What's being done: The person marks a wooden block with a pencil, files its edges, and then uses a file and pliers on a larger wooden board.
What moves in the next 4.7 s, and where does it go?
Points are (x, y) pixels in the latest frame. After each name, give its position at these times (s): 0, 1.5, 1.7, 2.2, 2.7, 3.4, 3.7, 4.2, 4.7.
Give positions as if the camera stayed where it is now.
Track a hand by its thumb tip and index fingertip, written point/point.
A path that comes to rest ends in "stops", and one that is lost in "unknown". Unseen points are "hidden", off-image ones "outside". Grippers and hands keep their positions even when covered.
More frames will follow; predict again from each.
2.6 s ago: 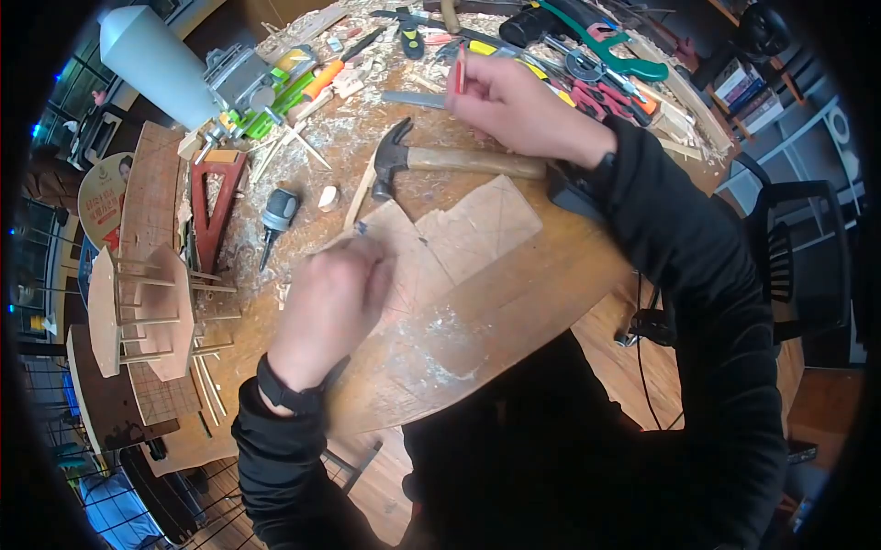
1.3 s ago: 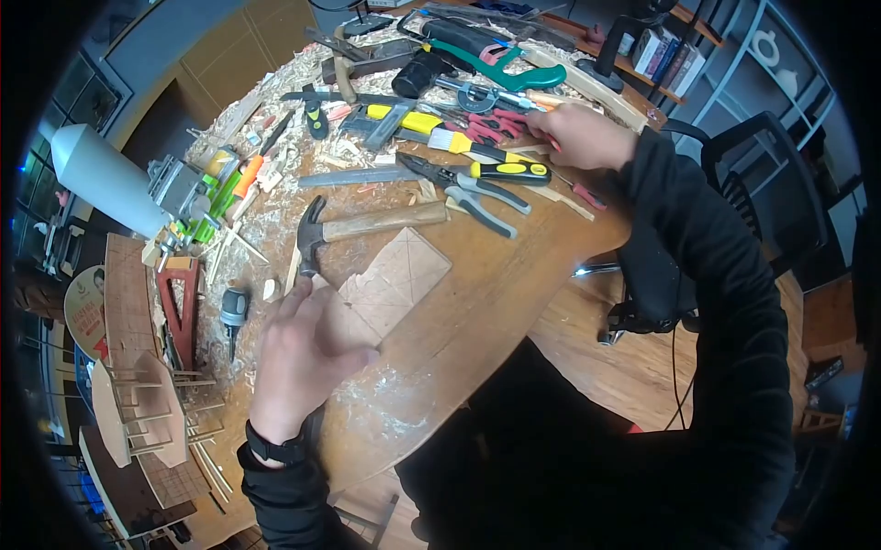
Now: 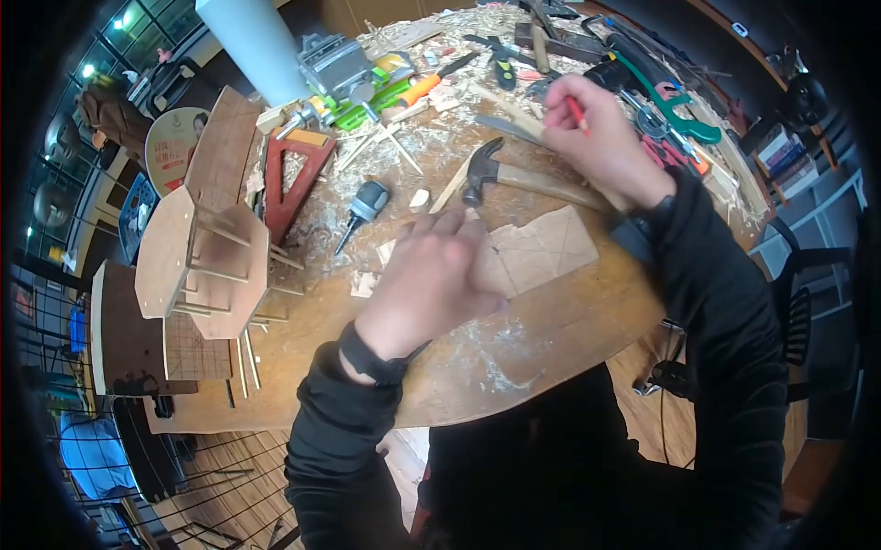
red pencil: (577, 113) hidden hidden hidden (326, 92) (515, 184) (521, 157) (552, 169) (506, 194)
wooden block: (271, 120) (271, 120) (271, 120) (283, 114) (305, 106) (470, 221) (468, 220) (471, 211) (458, 208)
left hand: (490, 306)/(478, 223) (494, 306)/(477, 233) (493, 301)/(474, 231) (477, 265)/(475, 205) (485, 281)/(466, 224) (458, 249)/(445, 217) (452, 248)/(442, 216) (450, 241)/(445, 205) (453, 238)/(431, 186)
right hand: (547, 131)/(546, 110) (438, 99)/(411, 79) (280, 112)/(270, 111) (266, 121)/(266, 118) (319, 118)/(326, 90) (517, 217)/(494, 169) (521, 170)/(514, 155) (521, 136)/(518, 174) (482, 202)/(478, 203)

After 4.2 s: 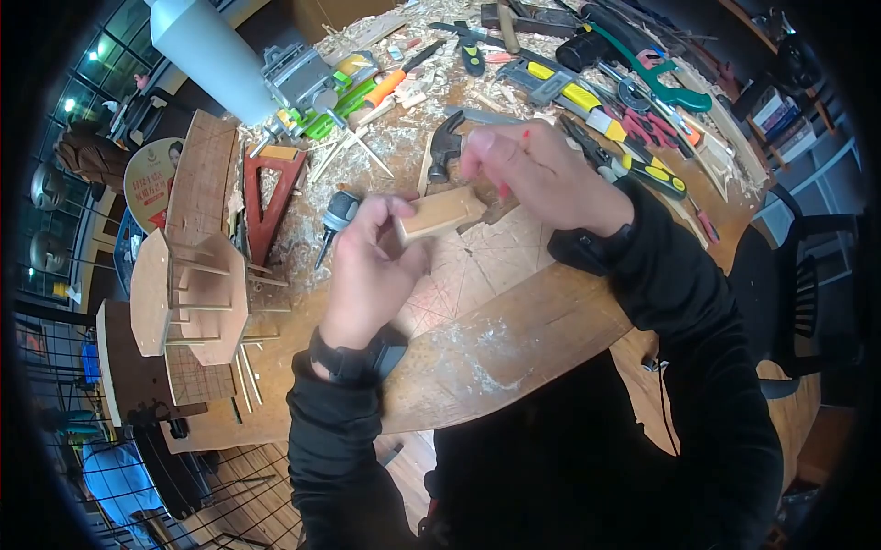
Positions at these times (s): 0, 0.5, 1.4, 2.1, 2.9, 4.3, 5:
red pencil: (513, 165) (473, 193) stops
left hand: (423, 245)/(412, 211) (427, 241)/(399, 190) (436, 236)/(416, 203) stops
right hand: (470, 135)/(480, 173) (448, 204)/(444, 206) (446, 198)/(439, 202) (446, 202)/(441, 204) (447, 201)/(442, 202) stops

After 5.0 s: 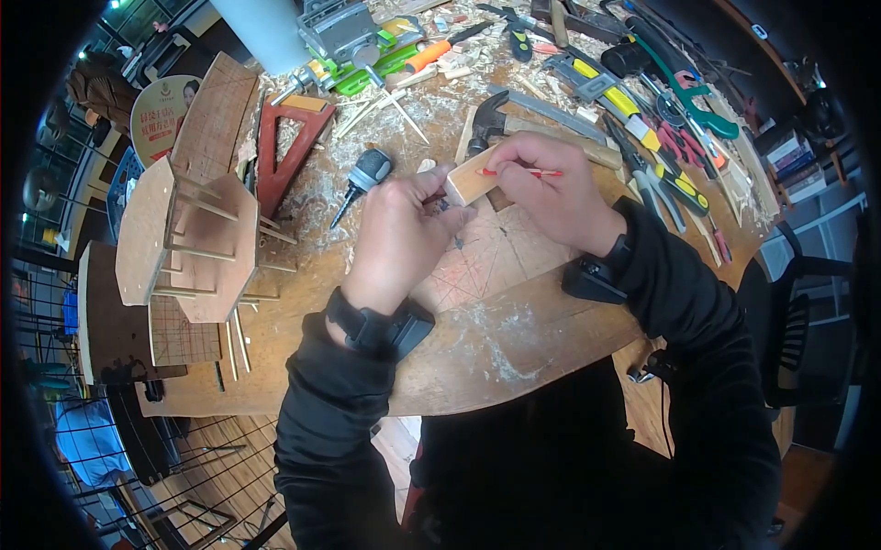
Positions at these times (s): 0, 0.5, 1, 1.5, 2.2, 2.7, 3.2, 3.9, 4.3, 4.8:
red pencil: (520, 172) (533, 164) stops
right hand: (502, 168)/(495, 168) (512, 160)/(504, 163) (513, 153)/(504, 159) (514, 149)/(504, 156) (511, 147)/(505, 156) stops

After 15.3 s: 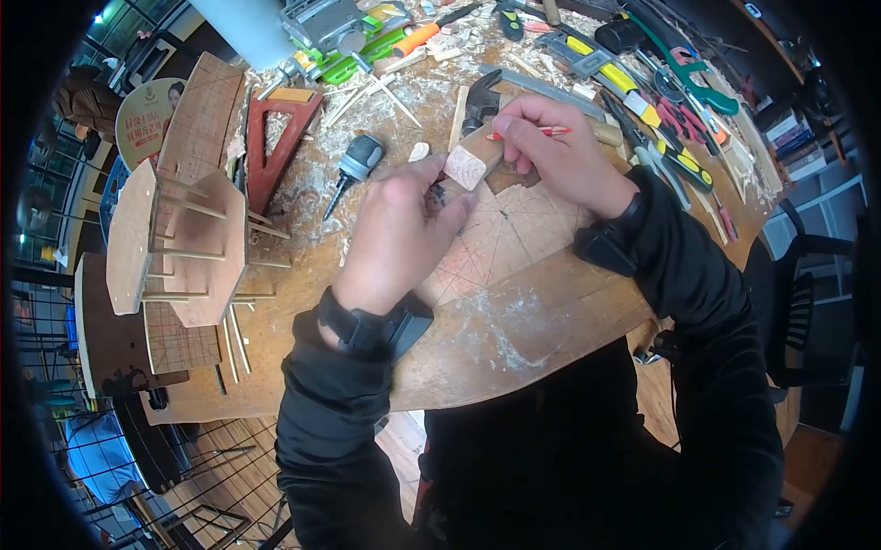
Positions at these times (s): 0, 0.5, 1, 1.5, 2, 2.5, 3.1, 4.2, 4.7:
left hand: (464, 200)/(447, 173) (466, 203)/(448, 169) (471, 203)/(451, 172) (471, 204)/(450, 172) (473, 208)/(454, 174) (472, 218)/(456, 183) (475, 224)/(459, 179) (483, 230)/(458, 173) (483, 229)/(459, 173)

